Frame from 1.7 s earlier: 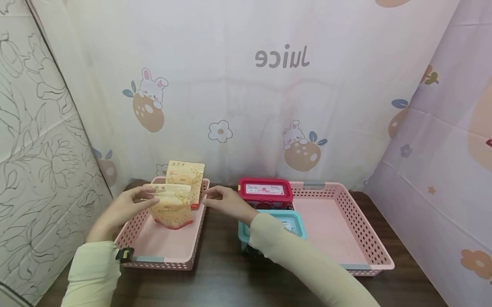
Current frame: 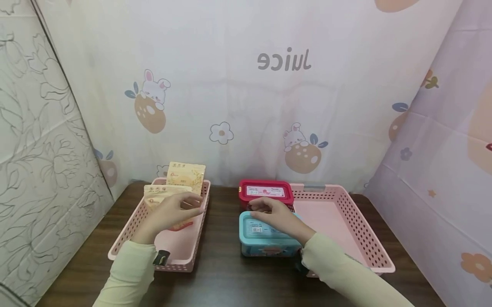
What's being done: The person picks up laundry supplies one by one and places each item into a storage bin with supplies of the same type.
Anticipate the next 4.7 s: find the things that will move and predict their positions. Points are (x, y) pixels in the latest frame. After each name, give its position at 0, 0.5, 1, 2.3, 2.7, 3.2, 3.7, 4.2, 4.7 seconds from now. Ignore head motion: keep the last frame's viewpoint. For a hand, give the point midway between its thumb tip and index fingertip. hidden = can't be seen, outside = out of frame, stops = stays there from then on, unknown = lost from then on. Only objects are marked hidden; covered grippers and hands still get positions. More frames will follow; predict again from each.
light blue laundry pod box: (272, 234) (272, 234) (272, 234) (273, 233) (273, 233) (272, 233) (267, 233) (259, 233) (253, 233)
left hand: (210, 207) (230, 215) (248, 216) (251, 221) (252, 222) (252, 223) (247, 222) (238, 223) (232, 223)
right hand: (258, 211) (281, 215) (299, 213) (308, 222) (307, 223) (307, 223) (301, 223) (293, 223) (287, 223)

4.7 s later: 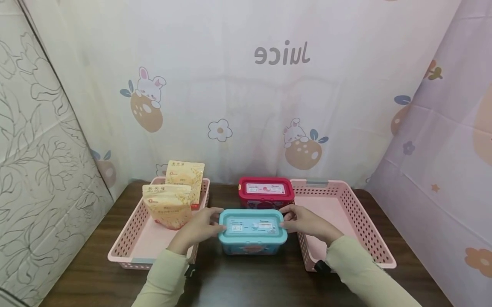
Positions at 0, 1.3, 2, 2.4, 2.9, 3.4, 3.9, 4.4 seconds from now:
light blue laundry pod box: (253, 231) (252, 232) (252, 231) (252, 231) (253, 231) (252, 226) (253, 219) (256, 212)
left hand: (233, 221) (231, 225) (230, 224) (230, 223) (229, 223) (228, 214) (227, 206) (229, 201)
right hand: (287, 220) (287, 223) (287, 223) (288, 223) (288, 223) (289, 217) (292, 210) (297, 204)

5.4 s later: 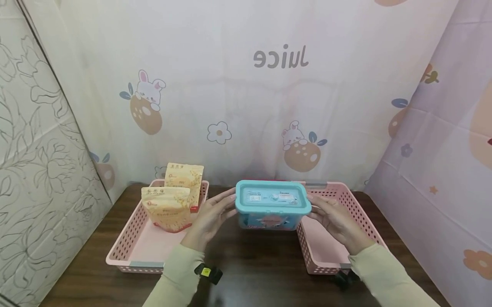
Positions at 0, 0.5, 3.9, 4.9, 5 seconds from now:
light blue laundry pod box: (272, 204) (295, 199) (330, 199) stops
left hand: (244, 194) (268, 190) (311, 195) stops
right hand: (312, 198) (335, 194) (368, 194) unknown

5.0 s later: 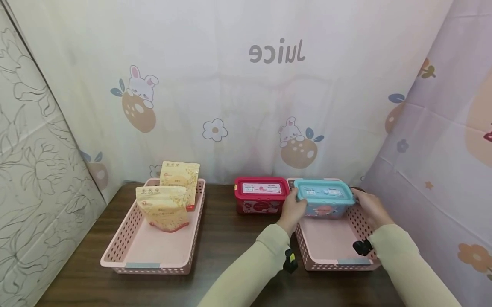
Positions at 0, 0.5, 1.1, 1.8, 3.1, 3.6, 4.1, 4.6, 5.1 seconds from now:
left hand: (310, 194) (314, 193) (310, 191) (297, 185) (249, 177) (244, 179) (246, 183) (247, 187) (244, 187)
right hand: (363, 191) (365, 190) (371, 188) (358, 183) (302, 181) (294, 183) (292, 191) stops

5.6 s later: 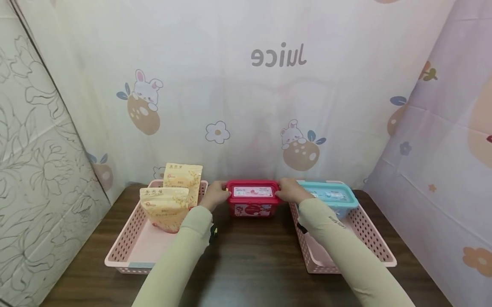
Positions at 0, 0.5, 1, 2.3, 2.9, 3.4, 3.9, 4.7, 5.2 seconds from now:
red laundry pod box: (253, 198) (250, 198) (251, 198) (249, 207) (250, 221) (250, 228) (250, 235) stops
left hand: (239, 190) (234, 189) (233, 189) (234, 201) (230, 215) (230, 222) (229, 229) stops
right hand: (284, 193) (282, 190) (282, 188) (281, 198) (282, 211) (283, 220) (284, 227) stops

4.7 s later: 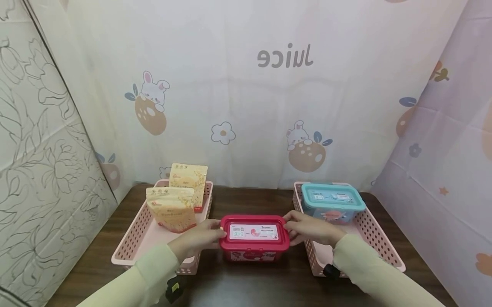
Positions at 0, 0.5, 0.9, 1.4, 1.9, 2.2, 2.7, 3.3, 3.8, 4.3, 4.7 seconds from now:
red laundry pod box: (254, 237) (254, 237) (254, 237) (255, 237) (255, 235) (257, 231) (258, 226) (260, 213) (267, 212) (283, 213) (298, 212)
left hand: (233, 230) (231, 230) (231, 230) (232, 230) (231, 227) (233, 221) (232, 214) (231, 201) (237, 201) (254, 200) (269, 200)
right hand: (290, 226) (290, 226) (292, 228) (292, 229) (293, 226) (296, 223) (300, 215) (304, 203) (311, 202) (326, 203) (345, 205)

